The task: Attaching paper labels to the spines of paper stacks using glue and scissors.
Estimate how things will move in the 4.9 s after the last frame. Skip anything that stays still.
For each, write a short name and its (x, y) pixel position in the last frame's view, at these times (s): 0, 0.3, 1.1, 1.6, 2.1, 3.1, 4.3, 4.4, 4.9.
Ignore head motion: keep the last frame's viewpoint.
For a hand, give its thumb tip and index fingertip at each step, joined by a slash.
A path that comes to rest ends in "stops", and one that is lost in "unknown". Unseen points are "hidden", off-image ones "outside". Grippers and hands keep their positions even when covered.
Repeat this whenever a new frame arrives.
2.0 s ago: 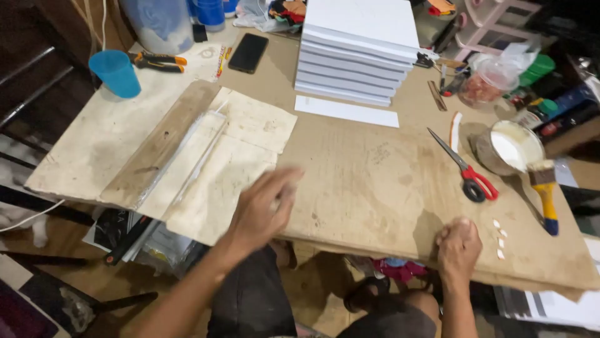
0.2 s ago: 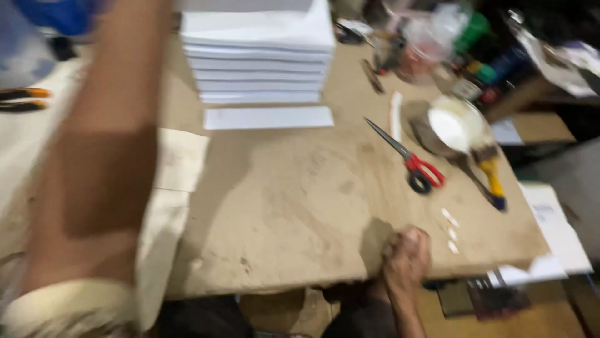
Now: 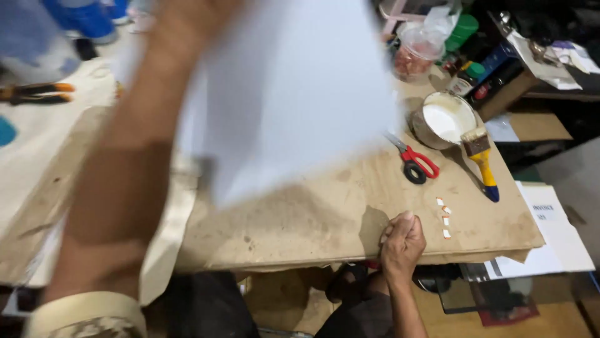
white paper stack marked N: (281, 84) (298, 225) (280, 219) stops
printed paper label strip with red mark: (274, 113) (274, 113) (293, 122) (286, 78) (231, 67) (360, 244) (300, 248) (301, 246) (292, 268)
left hand: (297, 15)/(297, 25) (362, 161)/(359, 159) (264, 132)/(263, 123) (252, 110)/(252, 110) (214, 105)/(214, 95) (264, 250)/(262, 240) (221, 259)/(220, 245) (223, 255)/(215, 247) (267, 269)/(264, 227)
right hand: (410, 213)/(393, 229) (421, 218)/(406, 223) (408, 212)/(392, 220) (405, 211)/(390, 219) (245, 143)/(245, 129) (329, 221)/(331, 240) (352, 231)/(359, 224) (361, 233)/(384, 266) (301, 304)/(303, 291)

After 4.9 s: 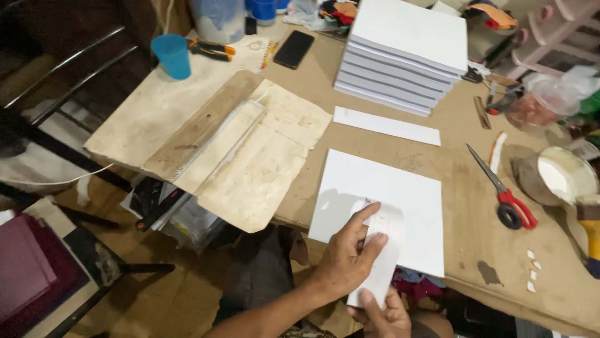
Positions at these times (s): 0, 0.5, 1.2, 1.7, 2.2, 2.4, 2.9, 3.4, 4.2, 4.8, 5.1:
printed paper label strip with red mark: (382, 252) (453, 260) (403, 232) (392, 234) (386, 234) (385, 234) (377, 240) stops
left hand: (381, 235)/(379, 203) (337, 243)/(341, 213) (323, 217)/(314, 193) (320, 215)/(316, 201) (327, 218)/(315, 197) (327, 218)/(314, 198) (326, 222)/(322, 212) stops
right hand: (365, 292)/(368, 282) (459, 259)/(458, 262) (398, 231)/(395, 236) (439, 241)/(440, 240) (449, 249)/(452, 247) (448, 249)/(450, 247) (453, 254)/(457, 251) (378, 237)/(377, 230) (436, 244)/(446, 239) (450, 246)/(456, 242) (432, 253)/(426, 258)

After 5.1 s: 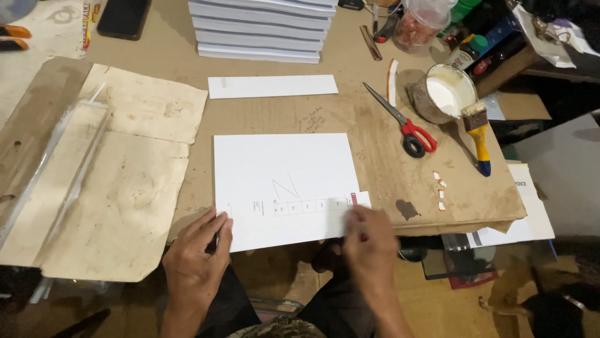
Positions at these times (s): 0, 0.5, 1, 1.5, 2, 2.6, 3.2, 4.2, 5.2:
printed paper label strip with red mark: (295, 222) (294, 220) (282, 225) (286, 223) (287, 223) (288, 223) (296, 252) (299, 262) (299, 265)
scissors with red and black handles: (406, 125) (406, 125) (406, 125) (406, 125) (407, 135) (394, 286) (375, 307) (371, 309) (373, 312)
left hand: (231, 228)/(227, 216) (250, 222)/(255, 212) (342, 208)/(339, 213) (345, 216)/(339, 191) (345, 218)/(348, 199) (335, 212)/(350, 203) (362, 249)/(366, 246) (368, 261)/(359, 261) (367, 263)/(366, 264)
right hand: (352, 216)/(348, 222) (351, 207)/(354, 199) (350, 208)/(353, 199) (413, 195)/(412, 192) (413, 154)/(413, 133) (381, 322)/(375, 303) (379, 316)/(362, 319) outside/(356, 333) outside/(358, 334)

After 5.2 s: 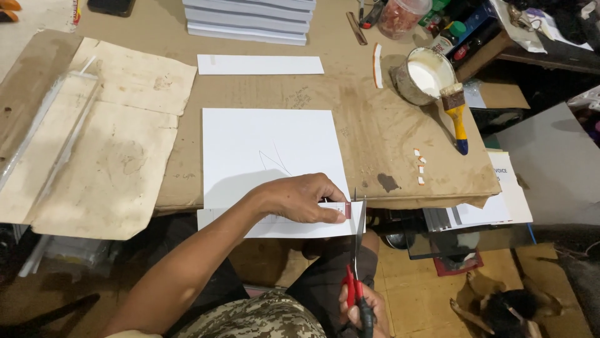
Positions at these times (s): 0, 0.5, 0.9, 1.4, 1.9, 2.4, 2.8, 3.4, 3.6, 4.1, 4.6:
printed paper label strip with red mark: (281, 223) (284, 223) (285, 224) (284, 225) (280, 256) (257, 277) (316, 139) (269, 68) stops
scissors with red and black handles: (354, 276) (356, 276) (355, 275) (354, 277) (350, 283) (361, 138) stops
left hand: (345, 220)/(345, 224) (347, 221)/(346, 226) (349, 221)/(326, 219) (348, 224)/(351, 220) (318, 245)/(322, 249) (251, 274)/(266, 270) (248, 91)/(244, 90) (220, 65)/(211, 51) (186, 43)/outside (128, 325)/(119, 317) (175, 298)/(175, 265)
right hand: (349, 306)/(340, 299) (351, 307)/(343, 300) (346, 306)/(341, 305) (341, 303)/(343, 306) (340, 315)/(341, 301) (370, 160)/(376, 165) (370, 163)/(371, 158) (366, 242)/(365, 240) (373, 260)/(371, 265) (376, 270)/(372, 291) (380, 282)/(371, 286)

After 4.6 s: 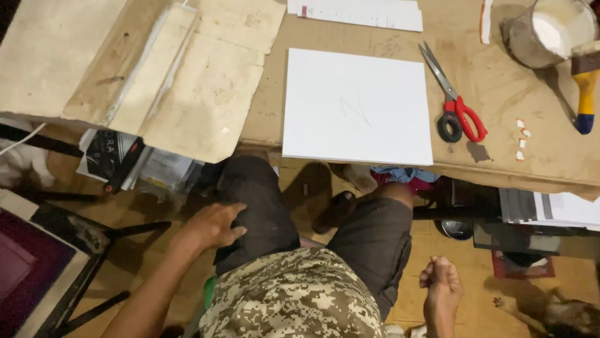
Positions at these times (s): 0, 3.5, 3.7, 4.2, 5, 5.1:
left hand: (243, 231)/(244, 203) (309, 225)/(318, 198) (305, 224)/(315, 204) (310, 231)/(323, 200) (337, 160)/(346, 146) (351, 159)/(367, 134)

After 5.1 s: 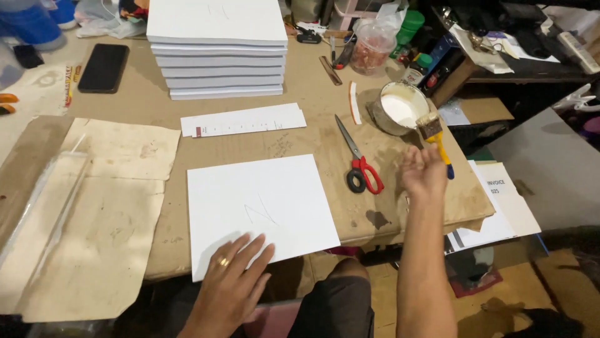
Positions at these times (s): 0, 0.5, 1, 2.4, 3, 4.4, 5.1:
white paper stack marked N: (260, 212) (260, 212) (260, 212) (261, 212) (260, 213) (264, 217) (277, 220)
glue brush with yellow and blue handle: (435, 142) (469, 129) (427, 94) (468, 129) (334, 328) (422, 303) (370, 323)
left hand: (267, 273)/(273, 249) (272, 258)/(281, 230) (271, 257)/(281, 229) (268, 260)/(279, 233) (271, 255)/(272, 251) (220, 282)/(251, 245) (225, 282)/(242, 262)
right hand: (432, 144)/(425, 146) (459, 119)/(465, 119) (413, 97)/(429, 103) (452, 128)/(459, 135) (314, 321)/(319, 312) (405, 289)/(409, 277) (353, 316)/(356, 300)

